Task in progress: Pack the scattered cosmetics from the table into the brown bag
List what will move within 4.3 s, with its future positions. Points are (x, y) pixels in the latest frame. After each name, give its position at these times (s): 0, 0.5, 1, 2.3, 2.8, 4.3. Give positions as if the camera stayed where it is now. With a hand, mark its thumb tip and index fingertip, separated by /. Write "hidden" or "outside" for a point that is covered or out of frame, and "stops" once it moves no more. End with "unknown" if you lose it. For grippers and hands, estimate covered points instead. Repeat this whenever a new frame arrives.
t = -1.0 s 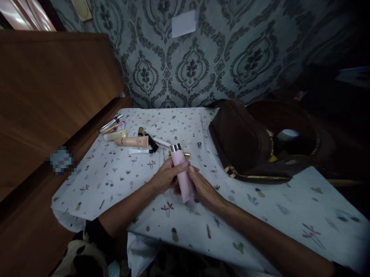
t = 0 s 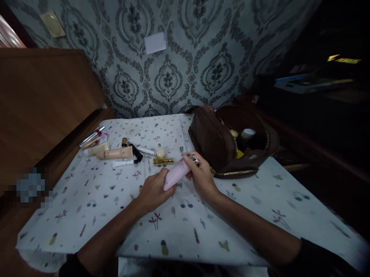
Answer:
large pink tube with silver cap: (178, 172) (181, 173) (171, 180) (275, 121) (231, 132) (229, 124)
left hand: (173, 185)/(169, 181) (184, 194)/(178, 170) (173, 164)/(171, 160) (225, 151)/(235, 140) (221, 153)/(239, 136) (198, 156)/(203, 139)
right hand: (183, 156)/(183, 158) (171, 172)/(171, 173) (170, 194)/(172, 189) (308, 95)/(294, 113) (236, 120)/(245, 128) (254, 133)/(241, 131)

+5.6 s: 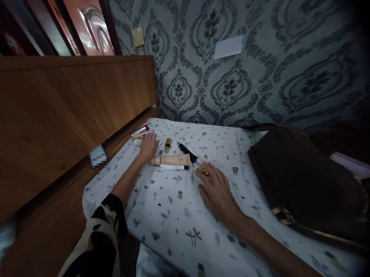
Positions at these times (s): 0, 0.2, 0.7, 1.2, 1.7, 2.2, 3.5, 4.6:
pale yellow tube with white cap: (142, 142) (147, 143) (149, 153) (152, 163) (168, 178) (177, 181) (203, 195) (211, 199)
left hand: (159, 141)/(158, 137) (148, 144)/(149, 139) (148, 156)/(147, 155) (150, 165)/(149, 162) (162, 183)/(168, 174) (172, 187)/(175, 176) (203, 196)/(200, 186) (195, 175)/(195, 186)
right hand: (202, 184)/(194, 173) (176, 178)/(169, 167) (172, 160)/(171, 151) (171, 182)/(166, 172) (182, 184)/(176, 172) (185, 190)/(183, 172) (203, 203)/(202, 186) (204, 203)/(201, 191)

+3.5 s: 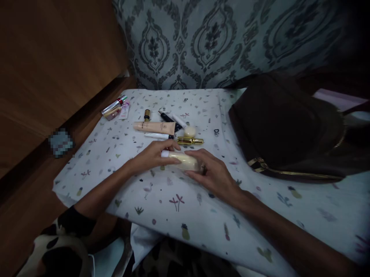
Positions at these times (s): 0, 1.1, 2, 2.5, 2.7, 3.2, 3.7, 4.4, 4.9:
pale yellow tube with white cap: (183, 161) (191, 163) (194, 168) (190, 164) (190, 162) (210, 146) outside outside (334, 69)
left hand: (183, 161)/(180, 153) (172, 141)/(175, 154) (186, 172)/(180, 158) (185, 171)/(182, 155) (183, 168)/(182, 161) (191, 125)/(190, 145) outside/(350, 97) (353, 107)/(367, 85) (360, 101)/(337, 93)
right hand: (184, 169)/(182, 153) (185, 169)/(182, 157) (195, 150)/(183, 165) (206, 151)/(183, 154) (211, 163)/(181, 156) (245, 140)/(216, 143) unknown

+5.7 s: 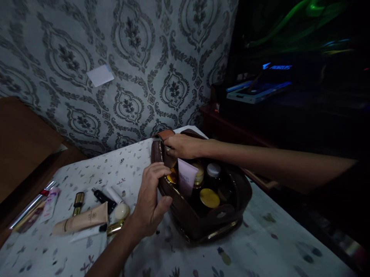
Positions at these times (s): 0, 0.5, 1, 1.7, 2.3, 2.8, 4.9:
large pink tube with silver cap: (186, 178) (186, 178) (186, 178) (186, 178) (186, 180) (179, 171) (179, 171)
left hand: (171, 198)/(173, 174) (170, 198)/(173, 174) (171, 197)/(173, 174) (172, 196)/(174, 173) (171, 197)/(173, 174) (171, 197)/(173, 173) outside
right hand: (170, 151)/(168, 153) (171, 150)/(166, 151) (171, 153)/(166, 151) (169, 141)/(171, 147) (182, 165)/(183, 168) unknown

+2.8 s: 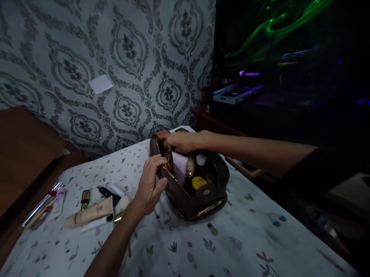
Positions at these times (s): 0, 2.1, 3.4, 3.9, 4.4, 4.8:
left hand: (166, 178)/(168, 162) outside (101, 222)/(99, 220) (72, 211)/(76, 203) (45, 203)/(46, 201) (50, 204)/(46, 199)

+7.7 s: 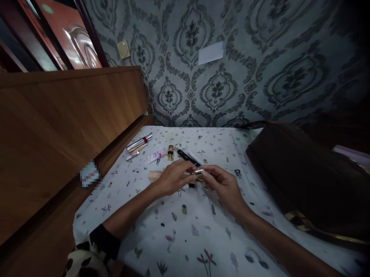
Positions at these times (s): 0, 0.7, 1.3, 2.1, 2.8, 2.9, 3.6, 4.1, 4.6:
small silver cap: (199, 171) (198, 173) (201, 177) (214, 193) (214, 183) (213, 185) (209, 184) (212, 187) (211, 193)
slim beige tube with white nozzle: (138, 149) (156, 160) (189, 180) (216, 198) (209, 194) (208, 194) (199, 196) (198, 200) (199, 202)
right hand: (202, 171)/(198, 169) (203, 172)/(198, 168) (207, 177)/(204, 172) (203, 193)/(203, 186) (216, 176)/(214, 178) (217, 177)/(213, 178) (213, 182)/(209, 175) (214, 182)/(209, 182) (209, 185)/(211, 189)

